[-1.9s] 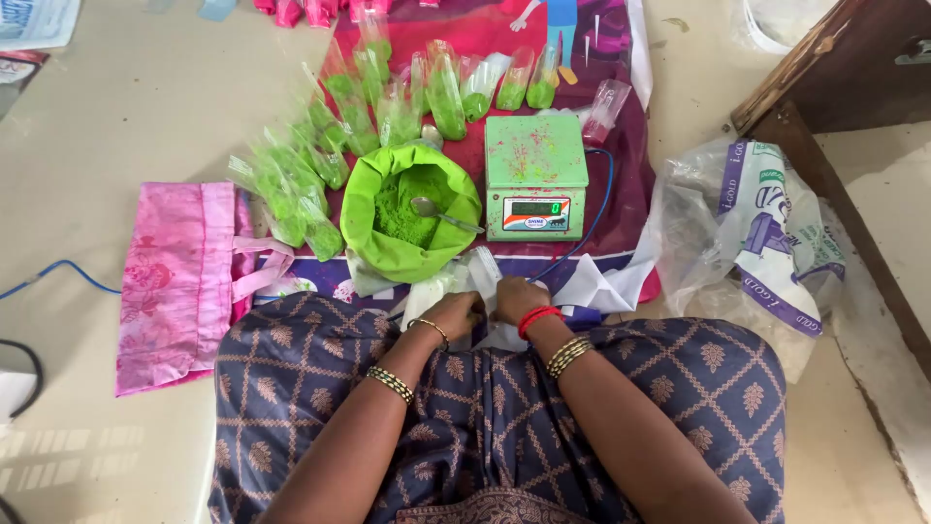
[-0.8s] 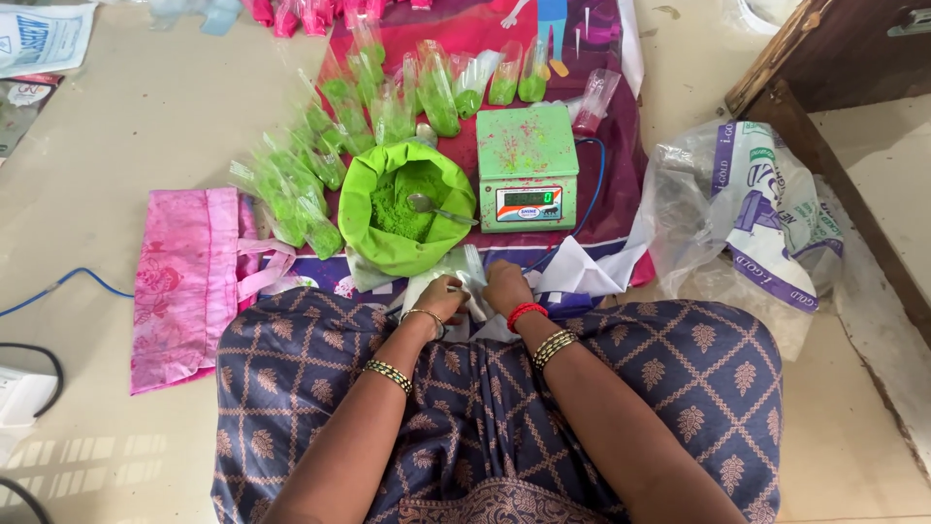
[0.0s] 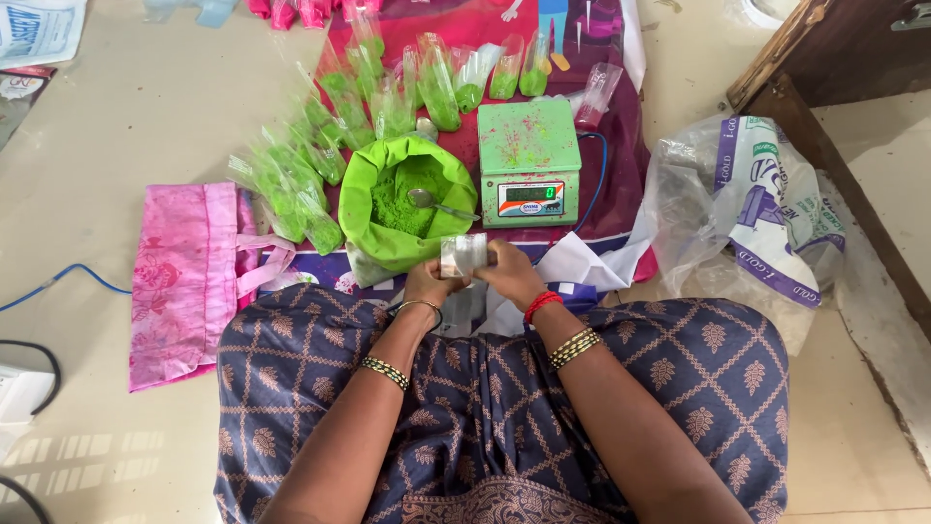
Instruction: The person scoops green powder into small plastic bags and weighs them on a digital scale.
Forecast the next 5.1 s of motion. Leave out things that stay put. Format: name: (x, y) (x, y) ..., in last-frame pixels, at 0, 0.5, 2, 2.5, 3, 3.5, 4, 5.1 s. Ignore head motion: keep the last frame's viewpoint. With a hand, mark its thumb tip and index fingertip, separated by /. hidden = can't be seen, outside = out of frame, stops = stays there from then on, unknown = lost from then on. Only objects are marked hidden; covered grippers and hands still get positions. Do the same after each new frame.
small clear plastic bag: (463, 256) (433, 241) (461, 263) (462, 261) (455, 260) (472, 255) (465, 249) (463, 251)
left hand: (467, 281)/(461, 266) (444, 255)/(444, 255) (459, 266)/(461, 253) (462, 264)/(453, 252) (429, 261)/(430, 254) (456, 275)/(453, 259) (445, 266)/(440, 251) (454, 263)/(454, 252)
right hand: (473, 273)/(480, 257) (498, 267)/(503, 262) (460, 262)/(463, 265) (467, 257)/(471, 259) (473, 263)/(484, 267) (492, 247)/(495, 244) (490, 255)/(490, 240) (480, 261)/(478, 249)

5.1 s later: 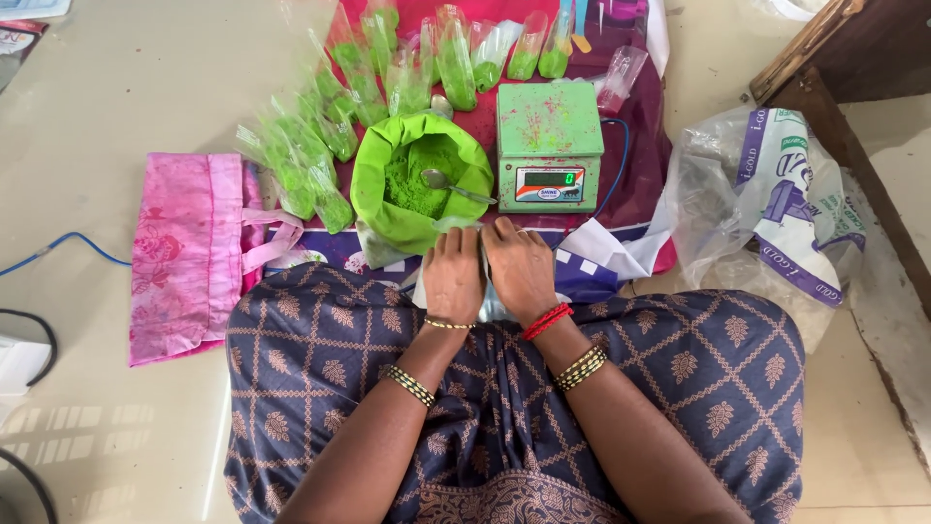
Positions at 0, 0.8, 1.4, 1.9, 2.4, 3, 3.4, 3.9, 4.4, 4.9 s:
small clear plastic bag: (477, 236) (495, 237) (498, 245) (377, 155) (367, 162) (370, 165) (372, 168) (389, 171) (414, 181) (430, 188)
metal spoon: (454, 189) (454, 189) (454, 189) (452, 198) (462, 198) (442, 162) (443, 207) (471, 177) (487, 141) (476, 156)
left hand: (467, 248)/(468, 237) (501, 269)/(478, 194) (513, 266)/(499, 207) (408, 178)/(375, 139) (394, 177)/(372, 160) (397, 177)/(373, 162) (397, 181)/(372, 164) (414, 189)/(366, 165) (428, 203)/(399, 171) (445, 209)/(416, 170)
right hand: (496, 247)/(494, 235) (501, 245)/(501, 250) (512, 245)/(514, 254) (490, 228)/(486, 220) (493, 216)/(491, 213) (452, 161)/(443, 153) (466, 201)/(456, 199) (506, 170)/(501, 169) (532, 132)/(526, 132) (517, 139)/(512, 143)

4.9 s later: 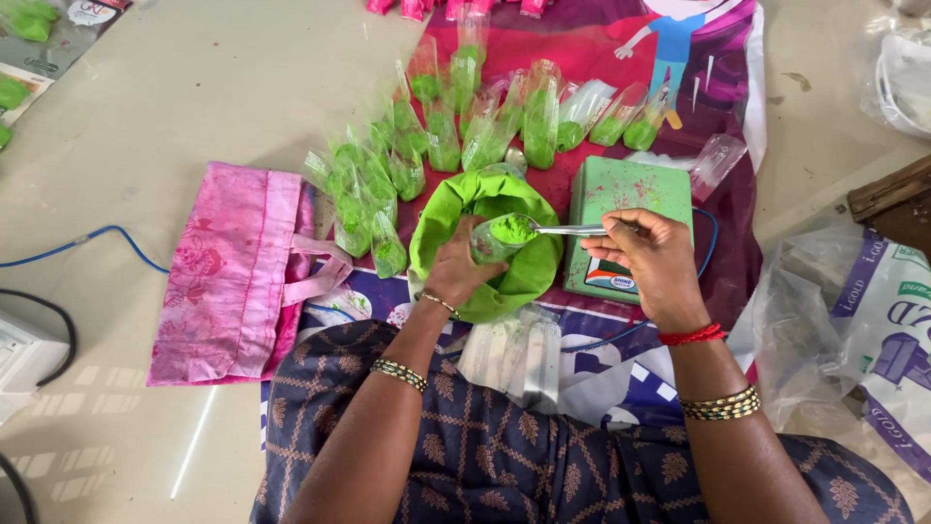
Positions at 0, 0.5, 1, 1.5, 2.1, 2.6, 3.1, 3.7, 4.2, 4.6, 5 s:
small clear plastic bag: (493, 242) (490, 232) (457, 207) (460, 205) (458, 207) (489, 230) (500, 227) (465, 203) (466, 202) (464, 205) (478, 218)
metal spoon: (560, 230) (536, 222) (542, 242) (514, 255) (542, 239) (577, 206) (526, 225) (544, 230) (526, 258) (537, 248) (573, 212)
left hand: (505, 268)/(481, 219) (519, 261)/(493, 220) (485, 229)/(450, 197) (484, 227)/(448, 194) (482, 232)/(440, 198) (506, 260)/(461, 211) (525, 264)/(499, 215) (491, 230)/(465, 199) (491, 225)/(463, 194) (489, 229)/(461, 198) (501, 246)/(460, 208)
right hand: (609, 220)/(600, 221) (582, 238)/(565, 220) (579, 247)/(568, 235) (554, 255)/(539, 251) (588, 238)/(578, 236) (648, 199)/(632, 198) (583, 234)/(567, 214) (577, 236)/(568, 223) (565, 256)/(550, 251) (580, 243)/(568, 240) (636, 214)/(623, 214)

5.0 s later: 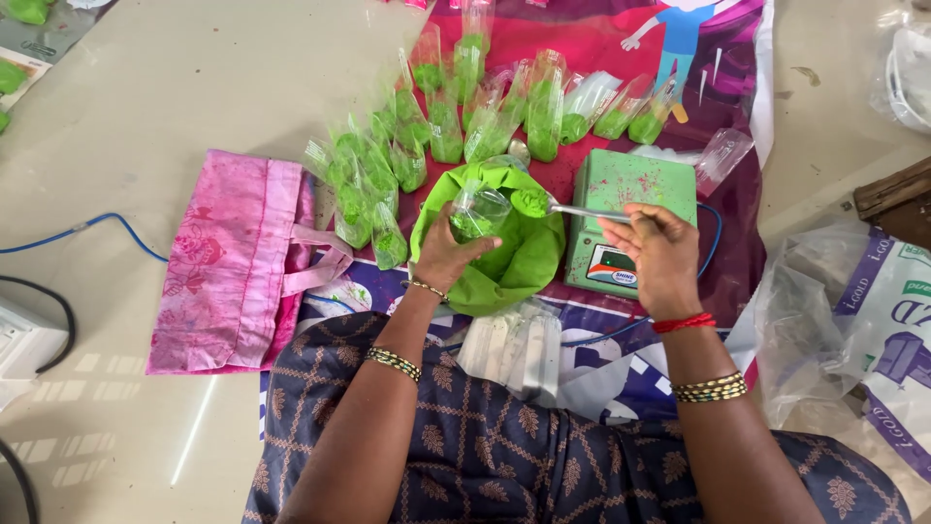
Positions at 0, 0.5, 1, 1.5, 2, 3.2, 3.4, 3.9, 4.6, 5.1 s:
small clear plastic bag: (477, 214) (503, 229) (492, 220) (471, 208) (527, 240) (569, 259) (568, 259) (568, 280) (575, 271) (554, 262)
metal spoon: (573, 210) (571, 214) (555, 190) (542, 259) hidden (488, 261) stops
left hand: (500, 242)/(458, 203) (521, 263)/(473, 216) (516, 253)/(493, 206) (500, 236)/(465, 195) (551, 280)/(535, 219) (538, 269)/(549, 278) (541, 268)/(548, 278) (534, 268)/(536, 266) (549, 279)/(546, 278) (528, 276)/(522, 265)
right hand: (638, 212)/(624, 211) (638, 211)/(623, 207) (621, 208)/(608, 189) (558, 256)/(552, 245) (550, 261)/(546, 239) (611, 266)/(606, 252) (601, 273)/(590, 263) (589, 290)/(590, 270) (594, 262)/(586, 253) (579, 298)/(580, 259)

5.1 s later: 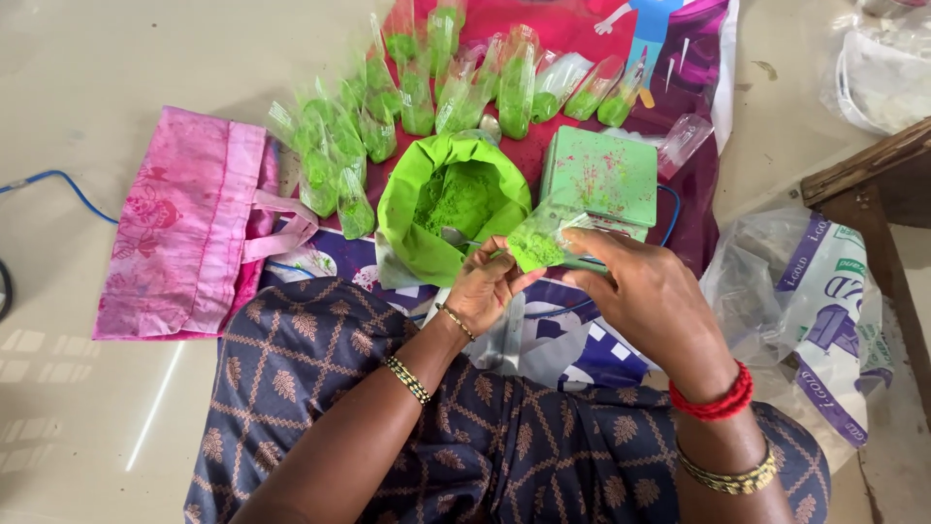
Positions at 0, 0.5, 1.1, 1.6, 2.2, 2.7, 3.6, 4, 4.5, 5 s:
small clear plastic bag: (541, 243) (569, 270) (564, 253) (556, 255) (575, 250) (549, 285) (549, 277) (541, 285) (599, 204) (598, 155)
metal spoon: (468, 242) (468, 242) (468, 242) (468, 242) (497, 250) (495, 249) (491, 246) (490, 247) (484, 252) (484, 254)
left hand: (512, 259)/(507, 248) (538, 271)/(541, 272) (529, 262)/(528, 260) (525, 259)/(535, 256) (483, 234)/(491, 231) (480, 231)/(489, 229) stops
right hand: (568, 274)/(570, 236) (592, 242)/(585, 236) (608, 232)/(602, 226) (588, 258)/(585, 245) (602, 235)/(599, 228) (553, 289)/(567, 267) (553, 272)/(554, 266) (551, 306)/(551, 291) (626, 184)/(613, 186) (628, 149)/(634, 142)

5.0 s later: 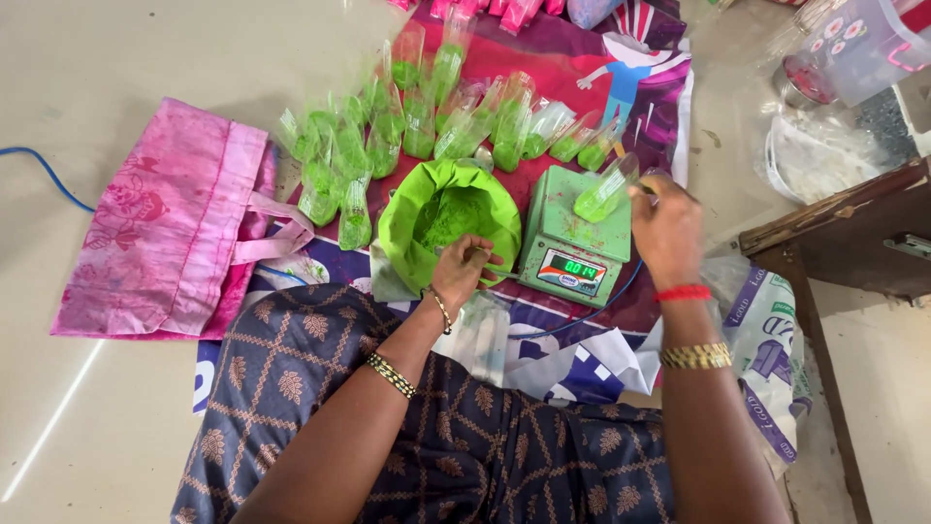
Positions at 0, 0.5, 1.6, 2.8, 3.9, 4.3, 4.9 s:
small clear plastic bag: (604, 192) (641, 196) stops
metal spoon: (492, 269) (503, 276) (513, 269) (526, 244) (535, 242) (562, 239) (675, 202)
green cloth sack of powder: (449, 226) (449, 226) (449, 226) (470, 240) stops
left hand: (486, 251)/(490, 248) (492, 259)/(482, 253) (489, 268)/(485, 264) (446, 254)/(425, 237) stops
right hand: (635, 189)/(640, 184) (681, 297)/(674, 287) (728, 297)/(717, 284) (538, 254)/(534, 248) (567, 248)/(559, 242) (601, 248)/(591, 241) (713, 232)/(706, 228)

